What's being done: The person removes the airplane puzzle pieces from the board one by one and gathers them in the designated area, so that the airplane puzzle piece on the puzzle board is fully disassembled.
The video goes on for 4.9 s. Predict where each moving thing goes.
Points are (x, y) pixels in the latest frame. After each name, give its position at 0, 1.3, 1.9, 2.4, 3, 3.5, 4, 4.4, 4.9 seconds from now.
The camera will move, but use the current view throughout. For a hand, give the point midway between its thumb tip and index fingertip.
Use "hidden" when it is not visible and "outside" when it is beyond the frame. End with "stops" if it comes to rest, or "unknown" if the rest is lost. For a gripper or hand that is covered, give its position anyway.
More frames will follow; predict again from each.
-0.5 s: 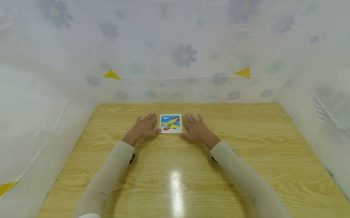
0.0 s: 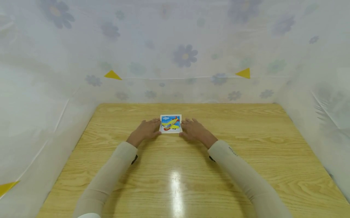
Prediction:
white airplane puzzle board: (171, 124) (174, 129) (177, 134) (179, 136) (180, 138) stops
blue puzzle piece with white cloud: (166, 119) (168, 123) (171, 128) (173, 130) stops
blue sky puzzle piece with yellow tip: (171, 119) (174, 123) (177, 128) (179, 130) stops
puzzle piece with red airplane tail: (177, 119) (180, 123) (184, 128) (185, 130) stops
puzzle piece with yellow airplane wing: (165, 124) (168, 128) (171, 134) (173, 136) (173, 138) (173, 138) (173, 138) (173, 138) hidden
left hand: (163, 127) (166, 134) (168, 140) (169, 142) (170, 144) (170, 144) (170, 145) (172, 143) (179, 150)
right hand: (181, 129) (186, 134) (189, 141) (190, 144) (191, 146) (191, 146) (191, 147) (190, 140) (183, 133)

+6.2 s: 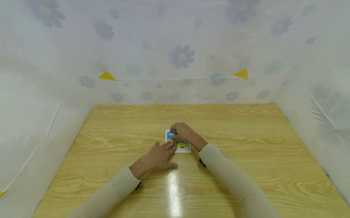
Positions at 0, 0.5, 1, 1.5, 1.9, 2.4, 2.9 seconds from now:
blue puzzle piece with white cloud: (171, 134) (171, 134) (171, 134) (170, 134) (171, 134) (173, 134) (183, 132)
right hand: (172, 136) (172, 136) (172, 135) (172, 134) (173, 132) (175, 131) (185, 128)

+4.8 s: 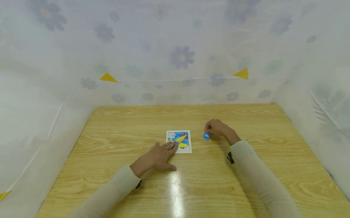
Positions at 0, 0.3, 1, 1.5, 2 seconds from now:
right hand: (208, 132) (205, 131) (189, 131) (181, 136) (181, 137)

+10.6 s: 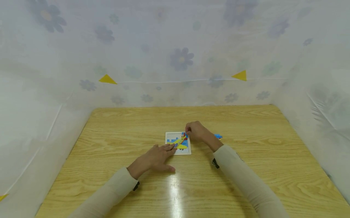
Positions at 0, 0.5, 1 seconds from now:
puzzle piece with red airplane tail: (185, 136) (187, 136) (195, 133)
right hand: (188, 134) (191, 133) (199, 130)

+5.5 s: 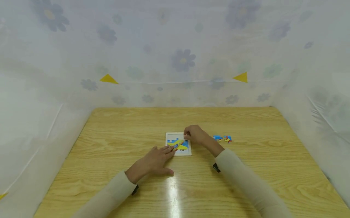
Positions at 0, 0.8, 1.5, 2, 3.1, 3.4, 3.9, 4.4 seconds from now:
puzzle piece with yellow airplane wing: (171, 143) (171, 143) (171, 143) (171, 143) (172, 143) (172, 143) (172, 143) (179, 142)
right hand: (186, 137) (176, 144) (176, 144) (176, 143) (175, 141) (176, 140) (175, 141) (182, 140)

